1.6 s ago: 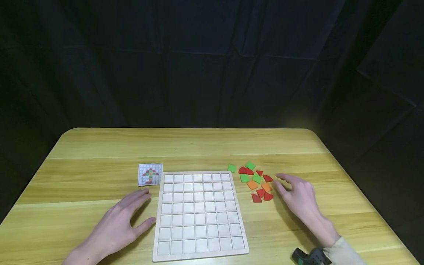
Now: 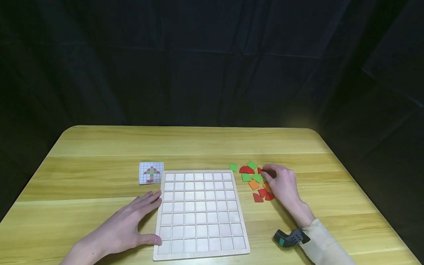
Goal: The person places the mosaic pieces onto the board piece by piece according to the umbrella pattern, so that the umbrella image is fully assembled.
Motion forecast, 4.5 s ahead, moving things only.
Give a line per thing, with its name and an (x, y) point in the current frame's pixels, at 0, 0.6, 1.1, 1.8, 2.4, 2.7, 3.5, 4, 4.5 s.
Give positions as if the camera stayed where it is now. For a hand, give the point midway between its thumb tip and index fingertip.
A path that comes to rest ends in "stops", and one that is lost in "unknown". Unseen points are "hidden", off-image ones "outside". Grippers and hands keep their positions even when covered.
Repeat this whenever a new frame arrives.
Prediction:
red triangle tile: (260, 171) (259, 170) (259, 170) (259, 170) (257, 169) (254, 170) (236, 170) (222, 172) (211, 175)
right hand: (268, 168) (264, 167) (263, 168) (263, 169) (262, 168) (259, 168) (242, 168) (229, 171) (218, 174)

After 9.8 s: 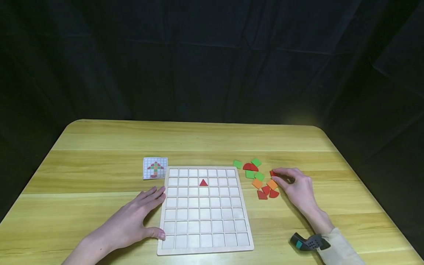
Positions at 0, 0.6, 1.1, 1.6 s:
red quarter-circle tile: (273, 174) (272, 172) (260, 172) (246, 176)
right hand: (278, 172) (277, 171) (266, 171) (252, 175)

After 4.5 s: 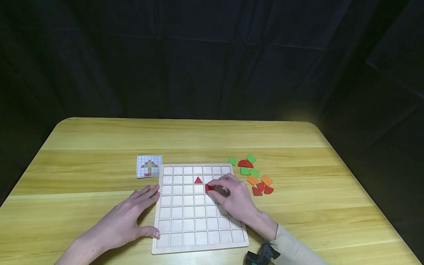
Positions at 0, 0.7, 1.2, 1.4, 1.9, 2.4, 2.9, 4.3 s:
right hand: (216, 187) (216, 186) (216, 187) (216, 187) (231, 185) (255, 178) (268, 182) (263, 181)

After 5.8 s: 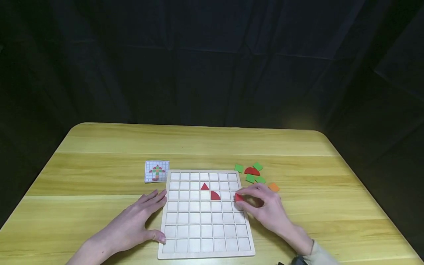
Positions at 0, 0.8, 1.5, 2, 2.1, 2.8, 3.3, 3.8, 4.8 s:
red quarter-circle tile: (239, 197) (227, 204) stops
right hand: (244, 197) (233, 203) (232, 203) (233, 204) (232, 204) (235, 201) (252, 183) (265, 176) (267, 176)

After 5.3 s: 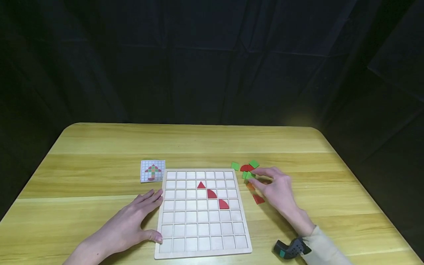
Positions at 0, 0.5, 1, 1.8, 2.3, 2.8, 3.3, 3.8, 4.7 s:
green square tile: (249, 176) (231, 183) (215, 188) (201, 193) stops
green square tile: (245, 175) (245, 175) (245, 175) (245, 175) (245, 175) (245, 175) (246, 175) (246, 175) (233, 178)
right hand: (257, 174) (239, 181) (223, 186) (209, 191) (210, 190) (239, 178) (253, 173) (254, 174) (243, 178)

